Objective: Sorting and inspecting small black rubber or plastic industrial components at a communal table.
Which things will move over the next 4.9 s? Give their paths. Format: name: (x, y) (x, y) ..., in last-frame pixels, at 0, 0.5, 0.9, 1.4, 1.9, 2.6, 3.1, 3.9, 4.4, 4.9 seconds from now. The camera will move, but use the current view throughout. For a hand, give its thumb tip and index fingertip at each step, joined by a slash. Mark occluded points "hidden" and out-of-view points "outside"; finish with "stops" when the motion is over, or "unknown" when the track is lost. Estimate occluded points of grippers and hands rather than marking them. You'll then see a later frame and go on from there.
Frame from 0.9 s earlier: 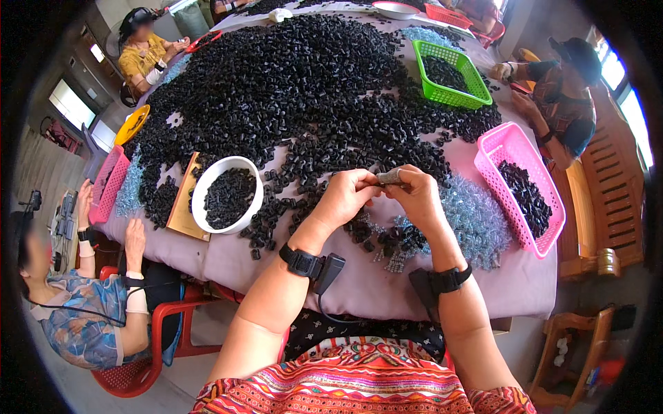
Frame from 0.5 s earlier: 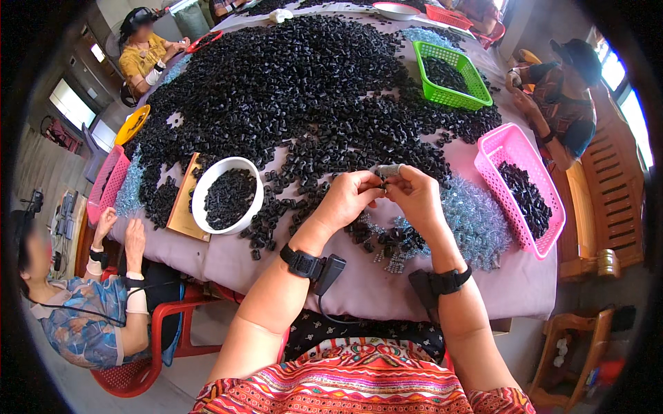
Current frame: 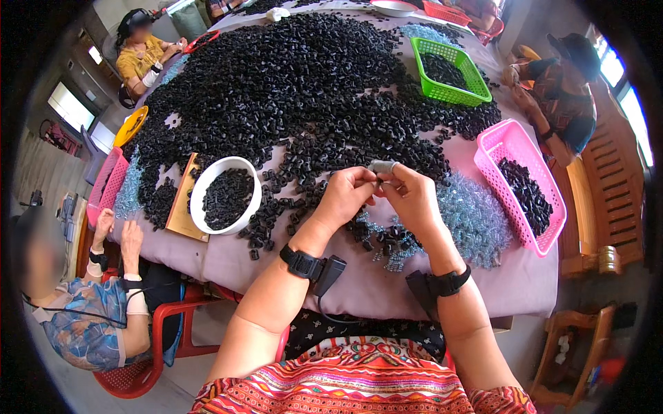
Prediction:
small black plastic component: (378, 182) (380, 183) (390, 171) hidden hidden hidden hidden hidden hidden hidden
small black plastic component: hidden hidden hidden (351, 183) (358, 176) (380, 178) (372, 176) (361, 165) (354, 158) (369, 168)
left hand: (375, 186)/(379, 184) (376, 181)/(380, 182) (351, 160)/(353, 166) (350, 187)/(349, 177) (356, 181)/(354, 173) (375, 182)/(381, 178) (370, 173)/(374, 170) (372, 183)/(374, 187) (354, 160)/(354, 159) (362, 168)/(362, 163)
right hand: (381, 186)/(380, 176) (370, 195)/(383, 182) (385, 178)/(400, 178) (519, 161)/(521, 156) (409, 203)/(413, 197) (393, 175)/(390, 172) (380, 184)/(379, 178) (383, 190)/(381, 187) (370, 203)/(374, 196) (392, 182)/(387, 170)

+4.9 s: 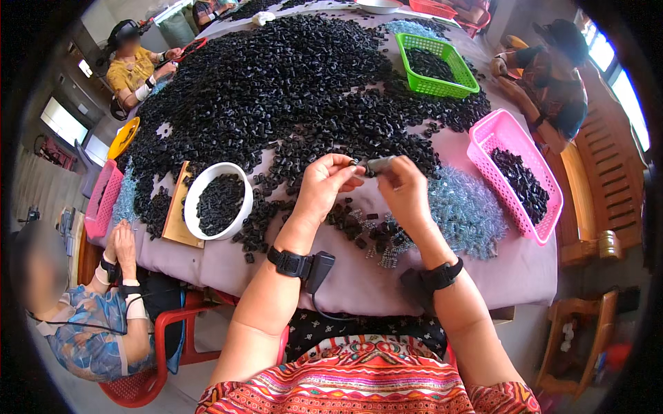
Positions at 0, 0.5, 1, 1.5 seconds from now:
small black plastic component: (359, 166) (366, 174) (372, 180) (372, 172)
left hand: (353, 166)/(353, 161) (362, 174)/(364, 172) stops

